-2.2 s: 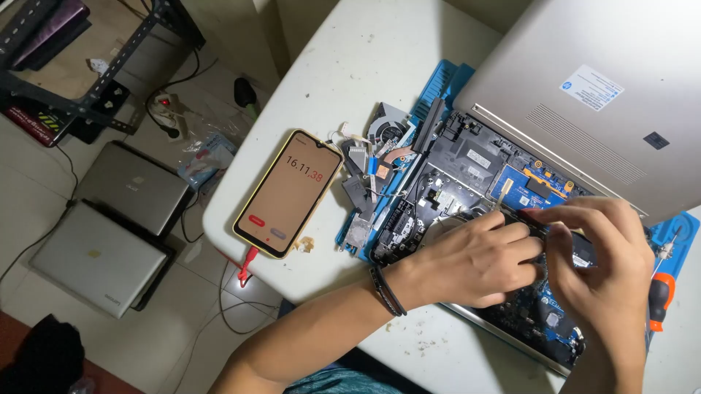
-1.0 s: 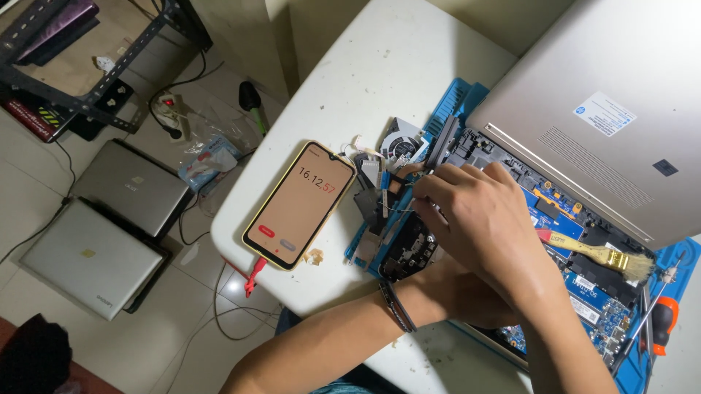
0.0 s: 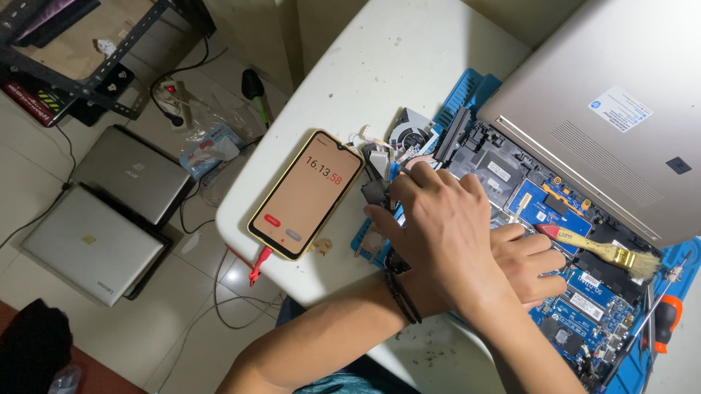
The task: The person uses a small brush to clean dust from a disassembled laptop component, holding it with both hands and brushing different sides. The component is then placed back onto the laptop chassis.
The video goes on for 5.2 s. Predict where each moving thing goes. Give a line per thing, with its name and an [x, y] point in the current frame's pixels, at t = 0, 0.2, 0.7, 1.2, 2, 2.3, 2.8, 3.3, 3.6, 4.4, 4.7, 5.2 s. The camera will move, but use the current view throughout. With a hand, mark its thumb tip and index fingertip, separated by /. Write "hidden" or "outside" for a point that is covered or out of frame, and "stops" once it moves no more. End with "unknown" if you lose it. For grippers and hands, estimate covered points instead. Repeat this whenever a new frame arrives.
black laptop speakers joined by wire: [375, 184] [372, 188] [384, 184] [457, 215] [605, 280] [619, 284] [601, 268] [590, 267] [590, 277] [580, 247] [558, 243] [552, 217]
left hand: [423, 212]/[435, 190] [461, 238]/[482, 209] [416, 235]/[450, 209] [460, 234]/[507, 216] [598, 337]/[620, 271] [641, 318]/[628, 274] [610, 280]/[624, 268] [600, 281]/[610, 257] [601, 295]/[610, 272] [575, 232]/[575, 253] [546, 265]/[513, 264] [548, 217]/[531, 207]
right hand: [370, 210]/[402, 202] [359, 213]/[391, 204] [392, 197]/[409, 200] [476, 229]/[477, 225] [631, 297]/[634, 285] [628, 295]/[641, 289] [638, 295]/[654, 285] [623, 284]/[632, 265] [573, 289]/[633, 265] [595, 284]/[626, 277] [571, 273]/[570, 223] [564, 221]/[560, 197]

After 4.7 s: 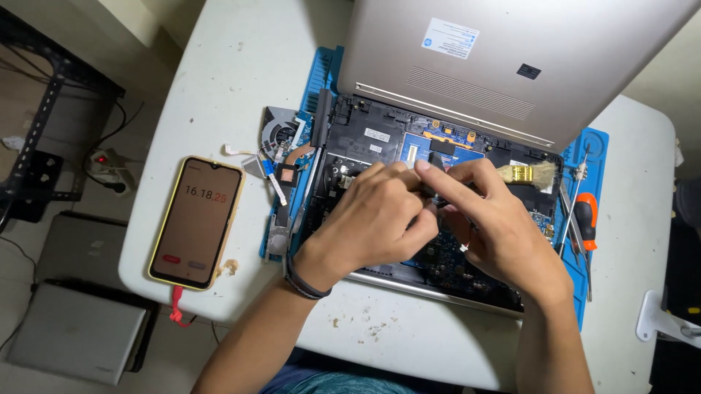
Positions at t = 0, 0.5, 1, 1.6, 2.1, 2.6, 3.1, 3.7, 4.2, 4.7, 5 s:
black laptop speakers joined by wire: [434, 186] [435, 162] [420, 149] [406, 153] hidden hidden hidden hidden hidden hidden [404, 151]
laptop heatsink with copper heat pipe: [288, 174] [288, 174] [288, 174] [288, 174] [288, 174] [287, 174] [286, 175] [293, 177] [300, 179] [326, 175] [406, 172]
left hand: [426, 211]/[406, 220] [414, 166]/[387, 163] [445, 217]/[427, 225] [452, 265]/[439, 261] [446, 260]/[438, 250] [445, 250]/[436, 235] [442, 246]/[434, 231] [442, 241]/[428, 233] [439, 242]/[435, 242] [449, 251]/[431, 241] [444, 224]/[445, 215]
right hand: [460, 210]/[424, 166] [443, 162]/[429, 141] [407, 163]/[394, 132] [367, 173]/[352, 149] [331, 167]/[318, 161] [302, 145]/[312, 146] [301, 135]/[315, 146] [305, 147]/[312, 144] [323, 163]/[323, 151] [356, 155]/[349, 145] [444, 167]/[442, 164]

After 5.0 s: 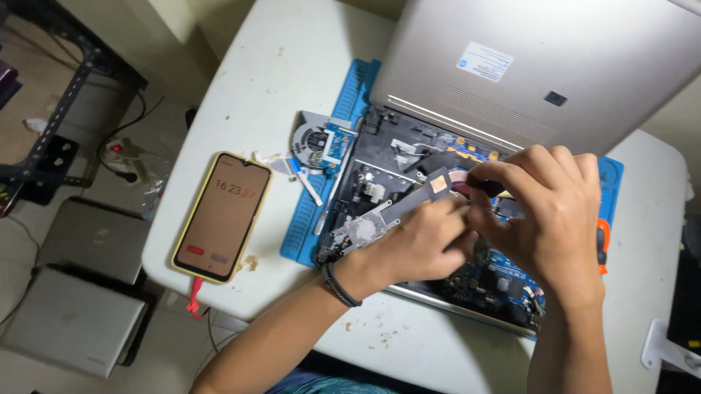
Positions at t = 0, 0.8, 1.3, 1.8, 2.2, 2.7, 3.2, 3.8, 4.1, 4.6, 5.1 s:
small wooden paintbrush with red tip: [513, 196] [513, 196] [492, 198] [650, 225] [622, 228] [587, 234] [606, 241] [583, 243] [579, 240] [625, 250] [602, 226]
laptop heatsink with copper heat pipe: [439, 184] [422, 180] [434, 183] [434, 179] [430, 181] [430, 190] [435, 191] [432, 190] stops
left hand: [471, 236]/[472, 228] [459, 195]/[469, 206] [474, 210]/[479, 210] [470, 208]/[465, 202] [466, 206]/[457, 205] [481, 208]/[483, 201] [485, 209]/[496, 208] [481, 206]/[490, 201] [477, 200]/[485, 196] stops
right hand: [477, 182]/[477, 179] [526, 219]/[535, 191] [501, 202]/[502, 187] [686, 249]/[695, 227] [665, 224]/[664, 221] [628, 230]/[624, 225] [642, 247]/[653, 242] [622, 245]/[624, 240] [619, 247]/[626, 243] [683, 257]/[697, 259] [638, 218]/[650, 219]

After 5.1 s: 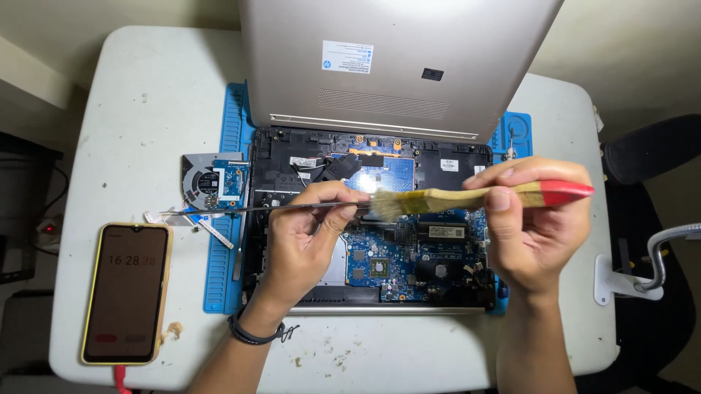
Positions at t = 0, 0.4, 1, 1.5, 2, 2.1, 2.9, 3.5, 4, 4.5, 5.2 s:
small wooden paintbrush with red tip: [476, 198] [471, 207] [514, 209] [473, 218] [539, 209] [525, 209] [448, 224] [455, 223] [480, 225] [473, 225] [453, 245]
laptop heatsink with copper heat pipe: [307, 206] [306, 201] [313, 199] [309, 203] [309, 203] [311, 204] [313, 193] [312, 191] [312, 194] [302, 190] [286, 180]
left hand: [350, 207]/[361, 198] [350, 206]/[357, 196] [354, 206]/[361, 197] [352, 209]/[359, 201] [352, 207]/[362, 201] [354, 209]/[364, 201] [345, 212]/[345, 208] [346, 208]/[346, 192] [349, 204]/[352, 196] [338, 203]/[334, 192] [324, 193]/[330, 185]
right hand: [499, 185]/[512, 182] [504, 205]/[509, 196] [551, 215]/[568, 208] [500, 215]/[512, 209] [576, 202]/[596, 204] [570, 205]/[585, 203] [476, 240]/[477, 227] [480, 234]/[484, 226] [508, 233]/[516, 226] [500, 226]/[499, 226] [485, 261]/[484, 246]

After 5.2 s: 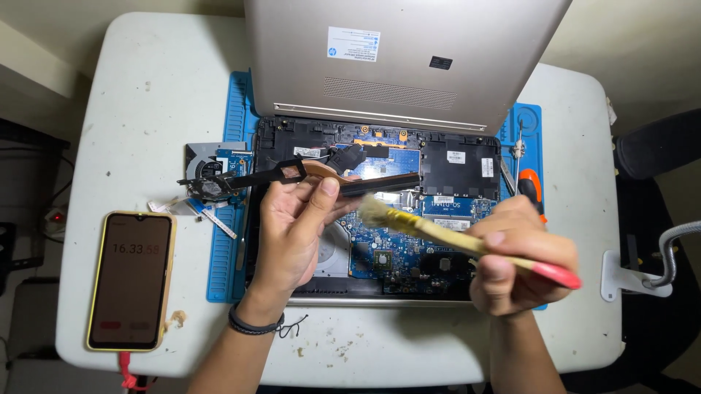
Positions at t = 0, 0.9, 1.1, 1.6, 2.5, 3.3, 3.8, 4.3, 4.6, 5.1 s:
small wooden paintbrush with red tip: [460, 240] [446, 251] [450, 253] [495, 235] [515, 234] [499, 232] [486, 233] [500, 229] [500, 232] [512, 243]
laptop heatsink with copper heat pipe: [291, 172] [282, 177] [283, 177] [281, 178] [269, 179] [305, 215] [309, 224] [317, 232] [317, 236] [312, 230]
left hand: [329, 185]/[336, 177] [326, 183]/[324, 182] [324, 183]/[320, 186] [325, 183]/[324, 190] [316, 185]/[327, 181] [359, 209]/[358, 199] [356, 206]/[355, 201] [349, 206]/[357, 207] [342, 209]/[356, 211] [349, 206]/[356, 207]
right hand: [494, 257]/[492, 242] [468, 277]/[473, 267] [470, 273]/[470, 263] [522, 246]/[531, 243] [560, 230]/[552, 242] [551, 249]/[548, 232] [517, 237]/[527, 233] [531, 223]/[540, 224] [530, 229]/[545, 234] [555, 245]/[571, 249]

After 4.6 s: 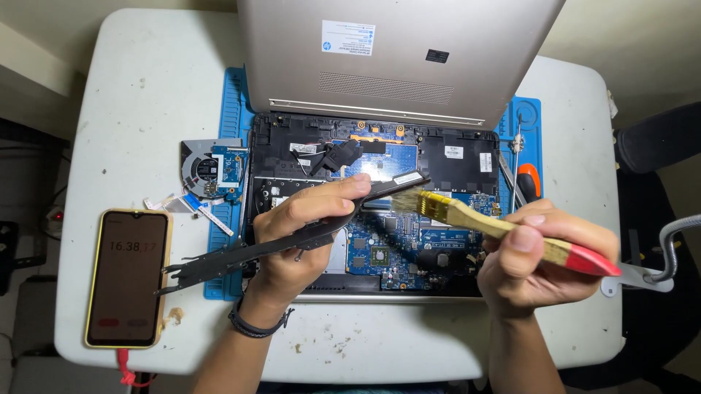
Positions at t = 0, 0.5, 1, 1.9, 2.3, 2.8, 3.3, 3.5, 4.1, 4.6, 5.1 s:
small wooden paintbrush with red tip: [497, 229] [509, 239] [538, 240] [487, 237] [500, 231] [534, 212] [540, 219] [529, 221] [517, 222] [525, 217] [437, 184]
laptop heatsink with copper heat pipe: [311, 233] [307, 228] [306, 230] [310, 224] [311, 227] [316, 240] [290, 215] [289, 212] [294, 214] [288, 191] [305, 189]
left hand: [337, 206]/[351, 209] [344, 203]/[351, 204] [337, 211]/[347, 210] [354, 209]/[355, 206] [347, 206]/[352, 206] [347, 218]/[361, 221] [331, 206]/[326, 203] [328, 204]/[323, 199] [338, 203]/[338, 201] [327, 192]/[328, 182] [343, 213]/[345, 182]
right hand: [527, 226]/[543, 231] [553, 242]/[569, 246] [598, 253]/[607, 249] [531, 247]/[539, 239] [540, 236]/[550, 230] [582, 218]/[587, 214] [580, 218]/[598, 226] [576, 225]/[585, 219] [553, 224]/[561, 224] [576, 239]/[579, 224] [396, 222]/[397, 204]

